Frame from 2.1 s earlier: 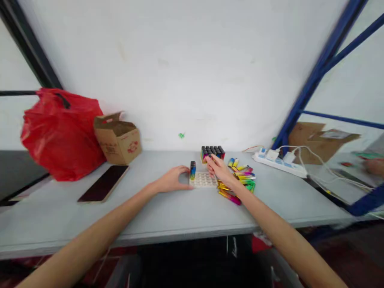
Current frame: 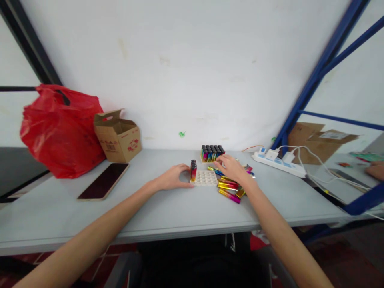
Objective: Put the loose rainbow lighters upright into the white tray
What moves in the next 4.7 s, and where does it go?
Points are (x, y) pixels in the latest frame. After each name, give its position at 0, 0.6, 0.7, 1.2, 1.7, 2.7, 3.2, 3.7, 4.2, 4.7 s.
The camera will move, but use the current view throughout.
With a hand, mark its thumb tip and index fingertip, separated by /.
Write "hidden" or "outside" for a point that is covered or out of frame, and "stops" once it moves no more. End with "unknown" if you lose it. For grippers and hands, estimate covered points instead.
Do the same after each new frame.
blue-gold lighter: (220, 162) (220, 159) (219, 157) (216, 162) (217, 160) (197, 173) (194, 177) stops
blue-gold lighter: (215, 170) (215, 170) (215, 170) (215, 170) (215, 170) hidden hidden (212, 168) (215, 163) (213, 157)
right hand: (214, 163)/(215, 165) (219, 162)/(219, 161) (217, 158)/(217, 156) (214, 153)/(216, 162) (215, 149)/(217, 166) (197, 169)/(201, 173) (195, 173)/(203, 179) (213, 170)/(213, 169) (216, 166)/(213, 164) (210, 158)/(209, 155)

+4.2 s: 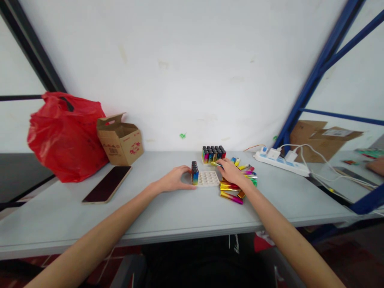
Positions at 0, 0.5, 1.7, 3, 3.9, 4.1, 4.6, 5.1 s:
blue-gold lighter: (216, 164) (213, 158) (219, 163) (199, 169) stops
blue-gold lighter: (233, 161) (233, 161) (233, 161) (230, 160) (221, 166) (220, 162) (216, 163) (217, 166)
right hand: (218, 166)/(215, 165) (211, 159)/(210, 156) (211, 159)/(215, 168) (227, 160)/(228, 157) (224, 168)/(219, 163) (220, 164)/(217, 159) (210, 161)/(212, 166) (210, 162)/(215, 171)

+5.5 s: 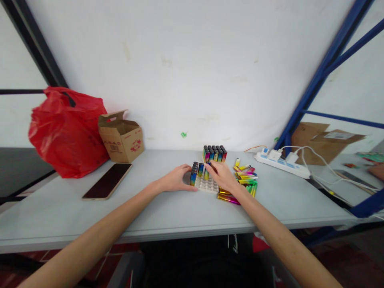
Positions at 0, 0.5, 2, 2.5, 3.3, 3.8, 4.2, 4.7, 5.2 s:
blue-gold lighter: (208, 171) (201, 172) (200, 172) (200, 172) (200, 172) hidden hidden hidden hidden
gold rainbow lighter: (236, 162) (236, 162) (230, 158) (217, 165) (204, 176) (200, 174) stops
gold rainbow lighter: hidden hidden hidden (244, 167) (244, 167) (244, 167) (238, 164) (232, 160) (223, 162)
right hand: (205, 165)/(209, 172) (199, 173)/(203, 170) (226, 151)/(227, 152) (210, 163)/(220, 171) (201, 169)/(209, 177) (198, 174)/(206, 176) (239, 163)/(243, 161) (227, 161)/(225, 158) (220, 151)/(224, 168)

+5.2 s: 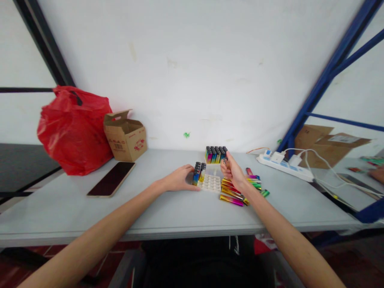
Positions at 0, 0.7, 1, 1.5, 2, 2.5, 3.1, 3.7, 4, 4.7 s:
gold rainbow lighter: (226, 162) (215, 168) (210, 176) (201, 178) stops
magenta-gold lighter: (254, 177) (254, 177) (254, 177) (254, 177) (248, 176) (238, 159) (219, 163) (221, 165) (221, 165) (212, 176)
right hand: (223, 152)/(226, 168) (216, 158)/(212, 164) (205, 168)/(213, 175) (198, 178)/(206, 180) (245, 176)/(240, 175) (235, 157)/(235, 159) (216, 156)/(215, 163) (218, 153)/(221, 169) (217, 155)/(221, 170) (208, 168)/(212, 173)

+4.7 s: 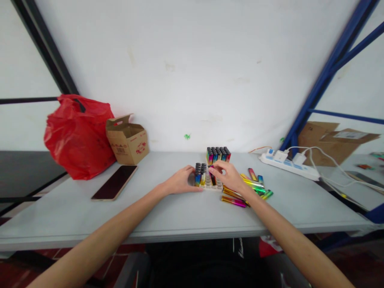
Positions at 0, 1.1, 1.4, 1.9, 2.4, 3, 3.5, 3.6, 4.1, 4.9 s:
magenta-gold lighter: (213, 178) (198, 180) stops
gold rainbow lighter: hidden hidden (253, 189) (233, 160) (216, 159) (213, 166) (209, 169) stops
red-gold lighter: (252, 174) (252, 174) (252, 174) (252, 174) (252, 174) (252, 174) (252, 174) (252, 174) (252, 174) (238, 158)
right hand: (208, 169)/(213, 175) (241, 176)/(241, 172) (252, 184)/(252, 184) (236, 157)/(237, 157) (211, 155)/(218, 164) (212, 160)/(213, 168) (207, 170)/(210, 173) (206, 171)/(209, 174) (207, 174)/(210, 175) (233, 155)/(235, 160)

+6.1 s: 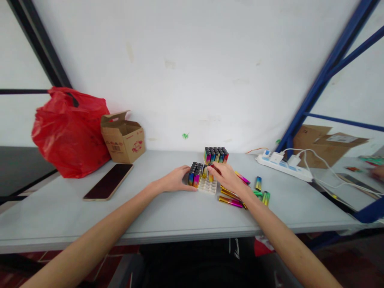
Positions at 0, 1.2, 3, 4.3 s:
blue-gold lighter: (258, 183) hidden (212, 162) (204, 174)
right hand: (207, 167)/(214, 175) (240, 166)/(243, 168) (210, 162)/(216, 172) (202, 176)/(207, 176)

